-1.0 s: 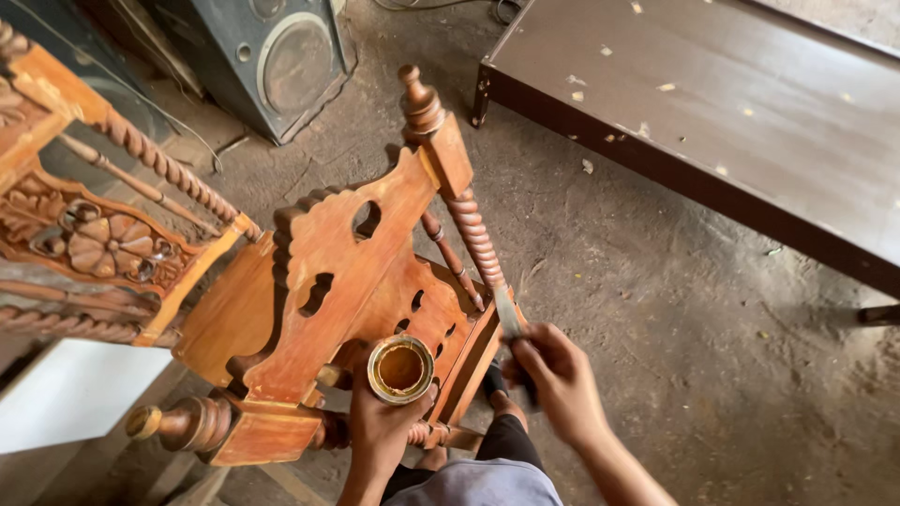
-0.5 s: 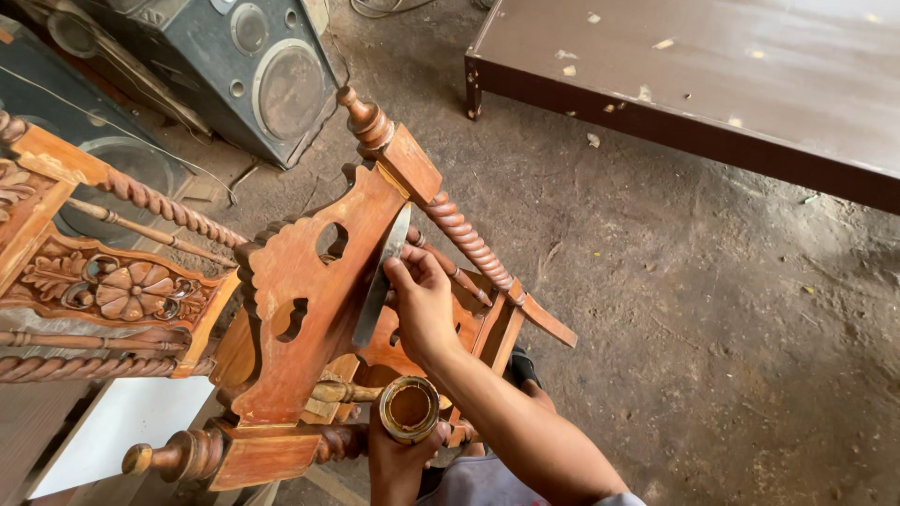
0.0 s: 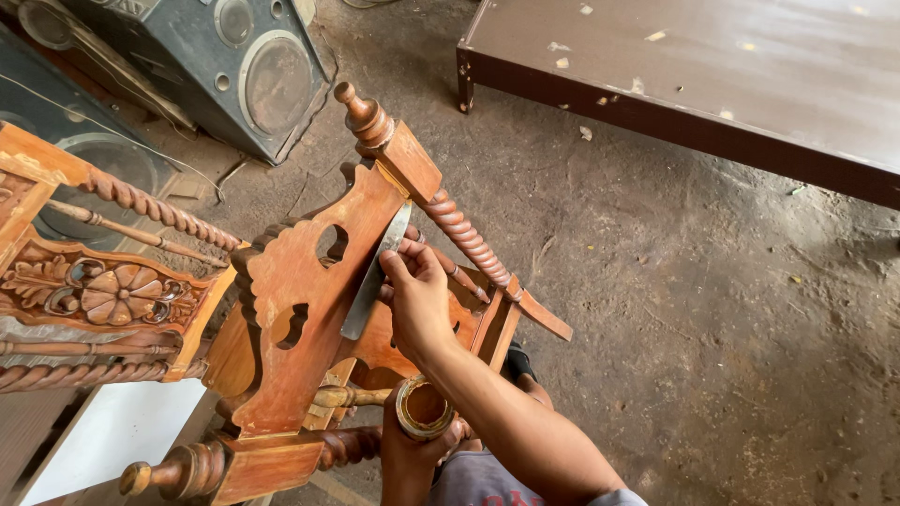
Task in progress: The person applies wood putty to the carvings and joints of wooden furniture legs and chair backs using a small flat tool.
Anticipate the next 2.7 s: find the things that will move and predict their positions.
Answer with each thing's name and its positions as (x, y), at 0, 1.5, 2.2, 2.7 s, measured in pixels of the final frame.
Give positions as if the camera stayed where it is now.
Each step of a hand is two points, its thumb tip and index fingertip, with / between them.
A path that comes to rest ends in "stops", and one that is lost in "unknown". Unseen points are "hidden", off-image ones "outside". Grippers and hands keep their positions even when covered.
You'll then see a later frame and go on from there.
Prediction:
small open tin of wood putty: (423, 406) (421, 397) (421, 359) (411, 370)
flat metal putty knife: (377, 270) (324, 240) (490, 341) (480, 279)
left hand: (455, 422)/(417, 379) (452, 414)/(423, 374) (450, 375)/(398, 337) (440, 387)/(395, 348)
right hand: (386, 251)/(387, 246) (335, 223)/(340, 216) (491, 361)/(465, 344) (494, 293)/(470, 277)

